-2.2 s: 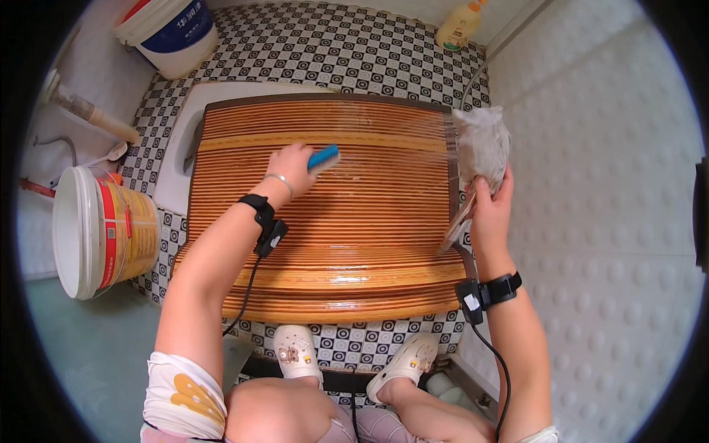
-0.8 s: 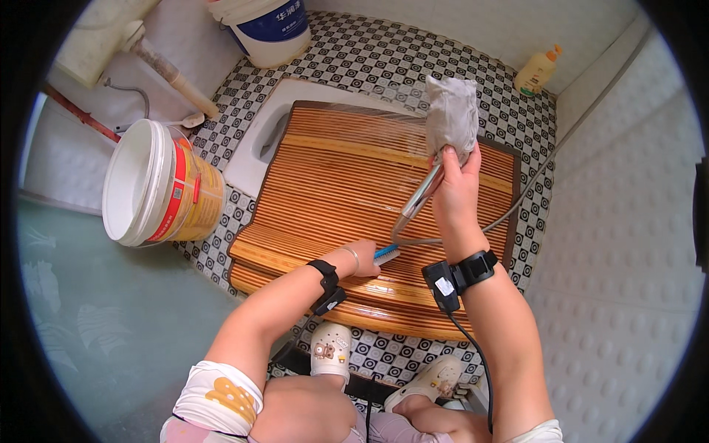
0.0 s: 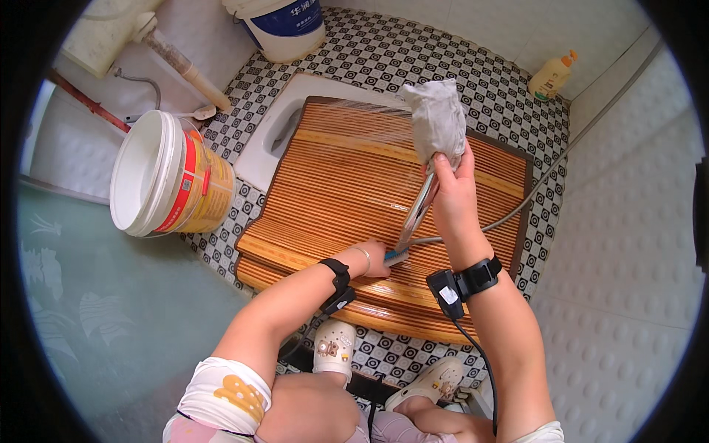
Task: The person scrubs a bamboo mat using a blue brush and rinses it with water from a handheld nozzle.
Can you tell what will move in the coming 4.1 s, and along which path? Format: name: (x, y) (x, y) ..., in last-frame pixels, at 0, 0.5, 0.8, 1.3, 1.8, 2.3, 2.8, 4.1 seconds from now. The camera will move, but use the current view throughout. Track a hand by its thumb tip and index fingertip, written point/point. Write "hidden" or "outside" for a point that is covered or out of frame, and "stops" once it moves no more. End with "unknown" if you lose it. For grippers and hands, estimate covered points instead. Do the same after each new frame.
blue scrub brush: (395, 256) (396, 254) (392, 257) (397, 253) (424, 260) (407, 194) (497, 223) (521, 176)
cloth-wrapped shower nozzle with hose: (438, 131) (415, 155) (401, 155) (450, 164) (513, 192) (548, 220) (586, 219) (572, 222)
left hand: (387, 273)/(376, 258) (388, 272)/(378, 257) (390, 274)/(377, 256) (390, 269)/(381, 249) (410, 271)/(424, 249) (395, 213)/(414, 189) (482, 237)/(497, 218) (494, 179)/(517, 172)
right hand: (438, 154)/(452, 132) (422, 178)/(433, 153) (405, 183)/(421, 154) (450, 183)/(467, 163) (508, 206)/(526, 194) (541, 236)/(559, 227) (585, 244)/(600, 222) (569, 240)/(584, 229)

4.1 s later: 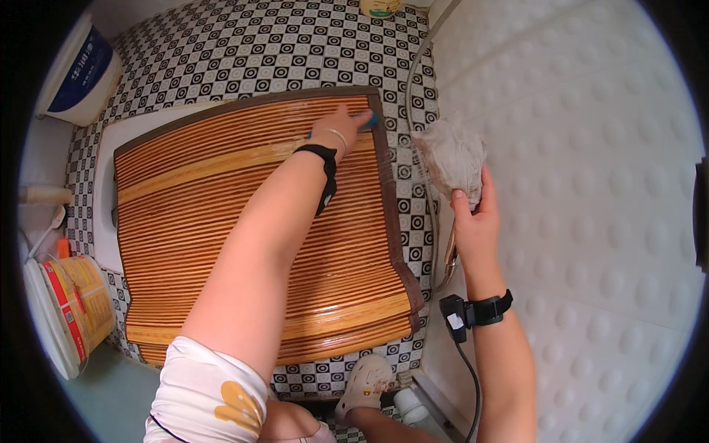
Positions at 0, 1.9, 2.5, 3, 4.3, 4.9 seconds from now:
blue scrub brush: (370, 120) (298, 279) (240, 311) (306, 320) (147, 315) (134, 319)
cloth-wrapped shower nozzle with hose: (455, 164) (377, 245) (351, 276) (351, 276) (237, 298) (190, 308)
left hand: (334, 139)/(365, 115) (284, 294)/(306, 270) (234, 328)/(252, 302) (289, 337)/(312, 316) (152, 333)/(140, 304) (148, 333)/(127, 310)
right hand: (457, 192)/(478, 166) (396, 273)/(404, 234) (376, 299)/(372, 257) (365, 304)/(374, 258) (249, 322)/(257, 278) (204, 329)/(206, 286)

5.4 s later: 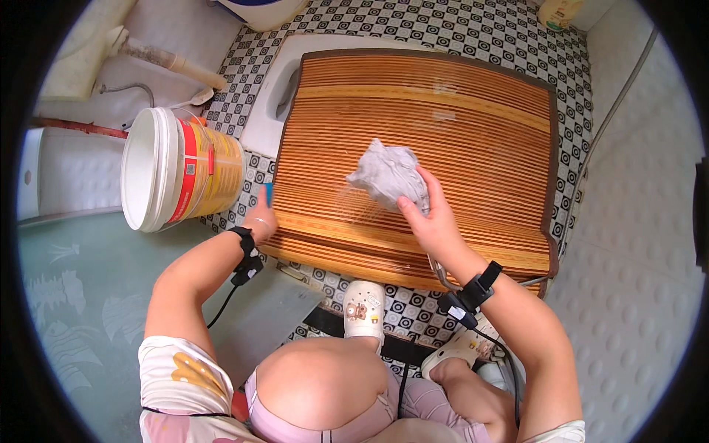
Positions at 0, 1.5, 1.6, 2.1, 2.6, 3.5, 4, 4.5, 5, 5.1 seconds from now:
blue scrub brush: (268, 194) (511, 260) (507, 260) (461, 214) (464, 229) (460, 291) (448, 89) (430, 70) (429, 72) (429, 78)
cloth-wrapped shower nozzle with hose: (391, 177) (558, 225) (561, 234) (547, 245) (539, 226) (530, 210) (521, 201) (503, 220) (479, 228) (471, 232)
left hand: (274, 215)/(269, 187) (498, 274)/(518, 255) (492, 273)/(516, 256) (452, 227)/(457, 197) (455, 250)/(448, 223) (444, 298)/(443, 285) (435, 106)/(428, 97) (420, 83)/(415, 71) (414, 80)/(415, 67) (412, 85)/(416, 72)
right hand: (399, 200)/(415, 168) (561, 242)/(579, 225) (565, 249)/(582, 236) (550, 260)/(566, 247) (537, 252)/(561, 228) (528, 237)/(548, 211) (519, 230)/(543, 199) (502, 255)/(526, 220) (471, 272)/(499, 228) (463, 278)/(491, 231)

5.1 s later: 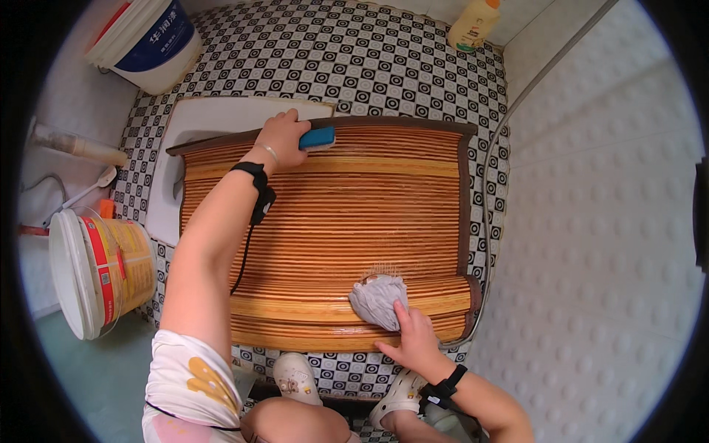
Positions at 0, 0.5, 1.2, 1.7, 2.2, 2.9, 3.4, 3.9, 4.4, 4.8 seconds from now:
striped bamboo mat: (323, 230) (315, 266) (295, 226) (299, 179) (308, 200) (304, 195) stops
blue scrub brush: (317, 138) (298, 234) (292, 279) (320, 255) (342, 306) (283, 278) (285, 276) (285, 275) (387, 212) (359, 238)
cloth-wrapped shower nozzle with hose: (379, 301) (350, 338) (336, 247) (378, 251) (411, 229) (338, 249) (300, 264) (272, 274) (285, 267) (308, 252)
left hand: (299, 150)/(303, 133) (270, 234)/(276, 220) (262, 279)/(262, 268) (291, 256)/(295, 249) (322, 314)/(325, 303) (298, 293)/(280, 291) (300, 290)/(280, 281) (309, 303)/(283, 289) (307, 273)/(260, 274) (325, 267)/(286, 243)
right hand: (380, 344)/(398, 300) (376, 353)/(349, 355) (354, 256)/(323, 246) (411, 267)/(382, 258) (413, 255)/(431, 222) (348, 278)/(352, 245) (319, 287)/(321, 243) (294, 305)/(290, 272) (397, 233)/(392, 210) (378, 257)/(368, 233)

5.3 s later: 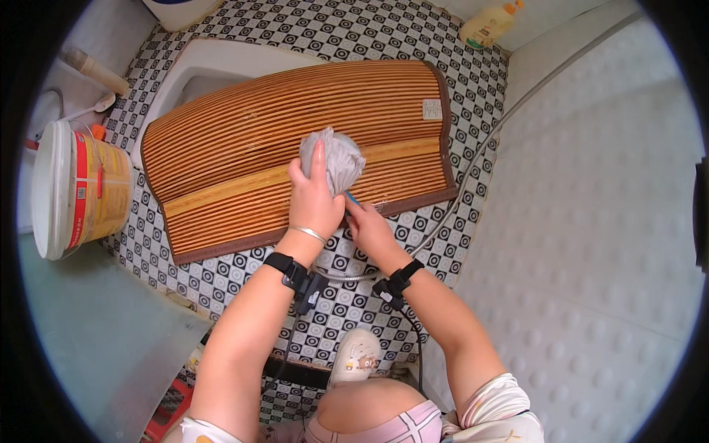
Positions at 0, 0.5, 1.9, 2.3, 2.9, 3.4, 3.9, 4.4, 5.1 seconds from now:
blue scrub brush: (352, 200) (340, 242) (332, 199) (428, 127) (450, 102) (442, 81) (411, 105) (445, 149) (447, 197)
cloth-wrapped shower nozzle with hose: (333, 163) (321, 171) (294, 152) (271, 94) (319, 89) (337, 55) (329, 96) (322, 151) (337, 194)
left hand: (331, 195)/(315, 142) (326, 199)/(296, 154) (313, 177)/(315, 189) (287, 125)/(286, 141) (326, 121)/(321, 135) (344, 84)/(337, 102) (337, 129)/(331, 146) (330, 178)/(327, 196) (348, 222)/(345, 225)
right hand: (352, 219)/(343, 193) (319, 259)/(322, 232) (326, 240)/(337, 208) (420, 149)/(436, 133) (443, 115)/(454, 104) (439, 93)/(448, 83) (410, 128)/(418, 111) (441, 168)/(454, 156) (442, 215)/(448, 204)

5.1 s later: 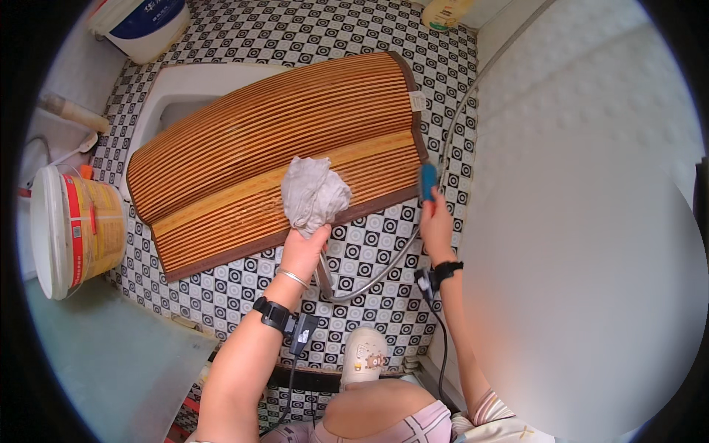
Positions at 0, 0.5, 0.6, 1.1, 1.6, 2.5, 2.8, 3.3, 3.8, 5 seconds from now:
blue scrub brush: (428, 183) (431, 169) (397, 176) (302, 201) (300, 187) (188, 227) (200, 138) (173, 146) (151, 172) (434, 191)
cloth-wrapped shower nozzle with hose: (314, 197) (363, 148) (364, 140) (256, 194) (183, 272) (155, 281) (145, 253) (121, 220) (118, 223) (235, 162)
left hand: (328, 223)/(326, 226) (369, 189)/(367, 187) (370, 179)/(370, 180) (280, 214)/(283, 220) (205, 274)/(208, 275) (173, 276)/(177, 277) (164, 250)/(168, 249) (140, 219)/(142, 217) (141, 221)/(142, 221) (257, 179)/(262, 181)
right hand: (426, 202)/(430, 189) (427, 187)/(433, 176) (403, 197)/(405, 183) (318, 225)/(312, 206) (304, 211)/(307, 192) (209, 230)/(198, 225) (213, 163)/(210, 151) (186, 161)/(184, 151) (170, 179)/(166, 171) (424, 209)/(436, 197)

